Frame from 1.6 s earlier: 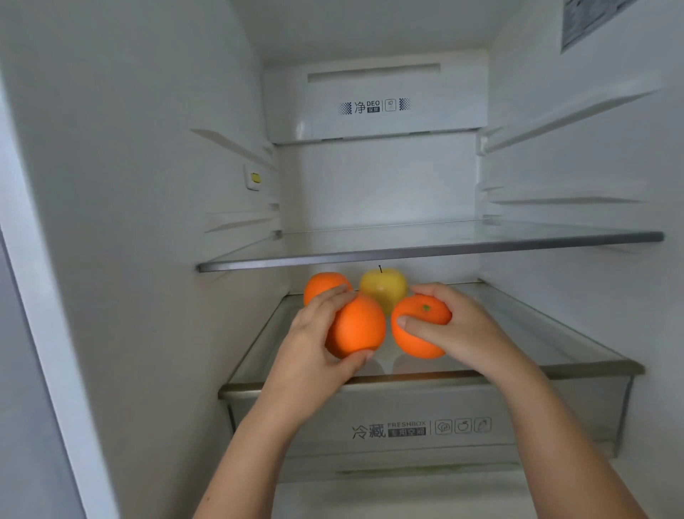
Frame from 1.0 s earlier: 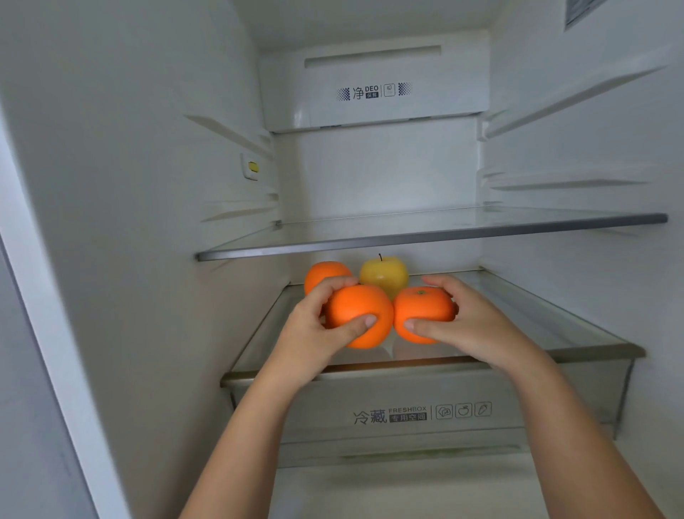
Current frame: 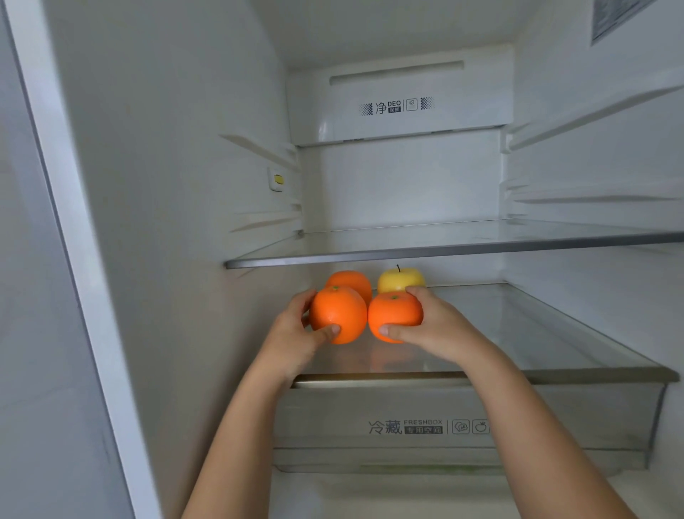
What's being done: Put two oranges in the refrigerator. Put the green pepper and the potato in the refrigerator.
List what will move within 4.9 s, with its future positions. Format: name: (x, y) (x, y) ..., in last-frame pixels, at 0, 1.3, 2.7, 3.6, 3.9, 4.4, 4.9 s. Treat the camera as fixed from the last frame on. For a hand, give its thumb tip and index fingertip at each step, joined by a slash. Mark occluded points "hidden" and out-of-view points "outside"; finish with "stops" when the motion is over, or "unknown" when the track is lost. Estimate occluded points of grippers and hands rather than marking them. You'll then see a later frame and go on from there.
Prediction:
large orange: (339, 315) (280, 367) hidden hidden hidden hidden hidden
smaller orange: (394, 316) (334, 374) hidden hidden hidden hidden hidden
left hand: (338, 328)/(319, 287) outside unknown
right hand: (381, 324)/(401, 282) outside/(239, 486) unknown

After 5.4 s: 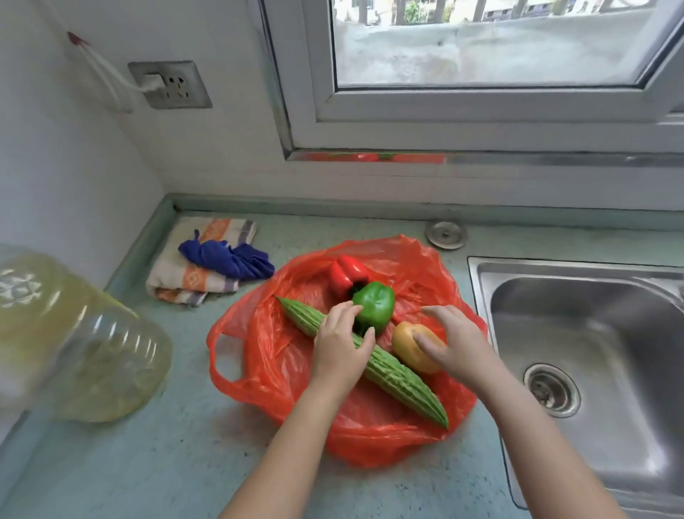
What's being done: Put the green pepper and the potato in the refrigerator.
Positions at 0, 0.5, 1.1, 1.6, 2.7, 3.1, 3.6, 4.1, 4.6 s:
potato: (417, 347) (410, 343) (413, 344) (444, 310) hidden hidden hidden hidden hidden
left hand: (371, 329)/(361, 308) (388, 322)/(357, 293) (393, 320)/(357, 287) (384, 330)/(364, 270) unknown
right hand: (415, 334)/(418, 307) (401, 337)/(408, 314) (400, 353)/(415, 319) (423, 321)/(450, 279) unknown

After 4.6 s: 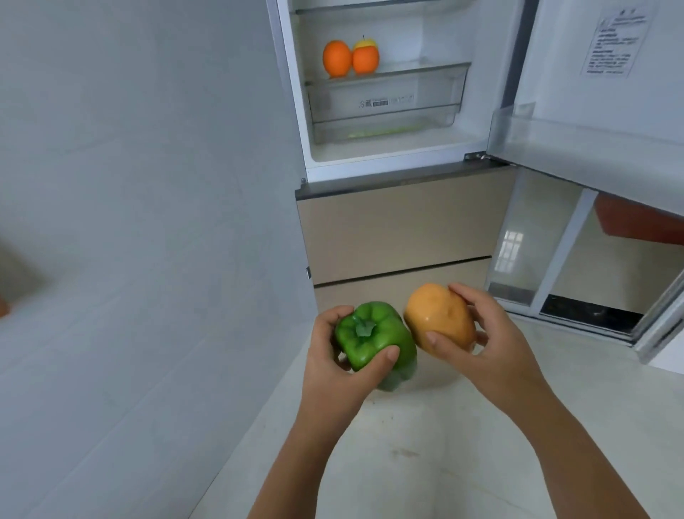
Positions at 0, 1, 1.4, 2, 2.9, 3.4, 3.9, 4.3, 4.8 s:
green bell pepper: (375, 344) (374, 100) (370, 17) outside outside stops
potato: (439, 319) (417, 117) (414, 41) outside outside outside outside outside outside
left hand: (401, 357)/(363, 310) (386, 103)/(367, 90) (384, 23)/(363, 4) outside outside outside outside outside outside
right hand: (423, 337)/(445, 281) (404, 117)/(420, 85) (402, 42)/(417, 13) outside outside outside outside outside outside

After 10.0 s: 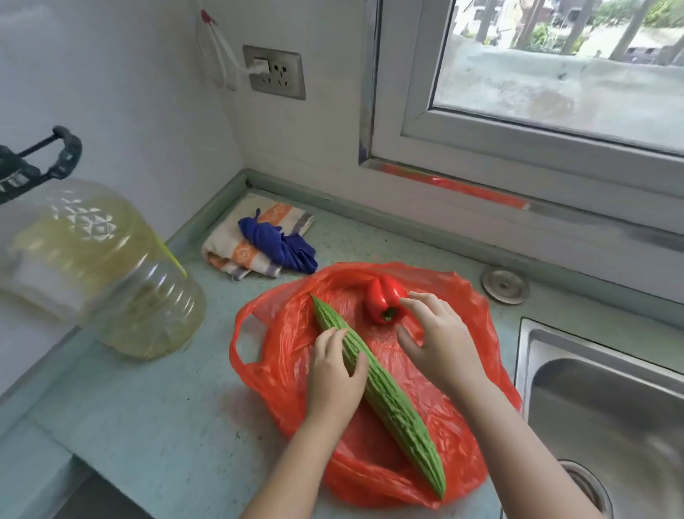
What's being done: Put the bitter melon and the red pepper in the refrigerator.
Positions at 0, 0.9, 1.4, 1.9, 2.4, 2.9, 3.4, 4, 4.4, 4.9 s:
bitter melon: (383, 394) (379, 385) (378, 382) (386, 364) (408, 388) (427, 437) outside outside hidden hidden
red bell pepper: (386, 299) (382, 295) (377, 297) (405, 296) (441, 311) (502, 376) outside hidden hidden hidden
left hand: (363, 348)/(347, 322) (369, 339)/(327, 321) (365, 338)/(328, 318) (369, 319)/(327, 304) (385, 326)/(347, 307) (430, 377)/(406, 327) (452, 506)/(462, 442) unknown
right hand: (399, 327)/(401, 304) (369, 299)/(391, 274) (363, 307)/(383, 276) (391, 311)/(412, 274) (426, 327)/(448, 284) (480, 399)/(518, 346) outside unknown

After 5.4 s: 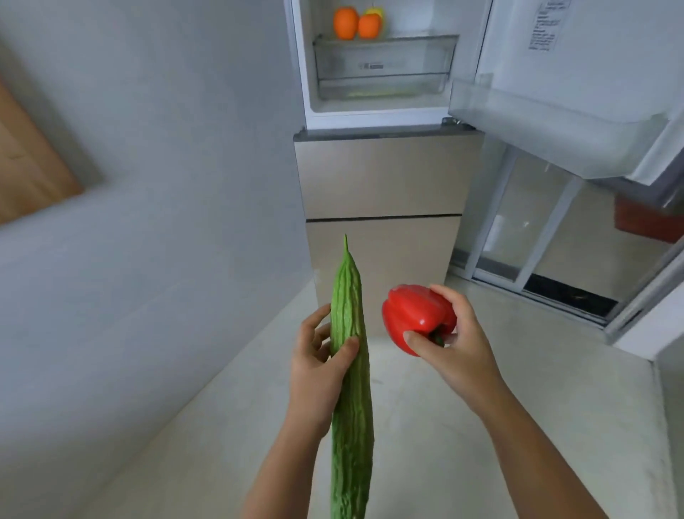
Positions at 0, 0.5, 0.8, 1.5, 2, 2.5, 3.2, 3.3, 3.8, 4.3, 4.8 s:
bitter melon: (352, 387) (327, 252) (351, 188) (381, 97) (373, 53) (366, 10) outside outside outside outside outside
red bell pepper: (418, 318) (370, 211) (389, 155) (411, 67) (405, 22) outside outside outside outside stops
left hand: (357, 339)/(340, 303) (333, 224)/(323, 198) (356, 158)/(346, 138) (383, 64)/(376, 51) (380, 21)/(376, 7) outside outside outside outside outside outside
right hand: (398, 335)/(428, 282) (357, 221)/(381, 187) (379, 161)/(402, 134) (400, 75)/(420, 47) (396, 30)/(420, 4) outside outside outside outside outside outside

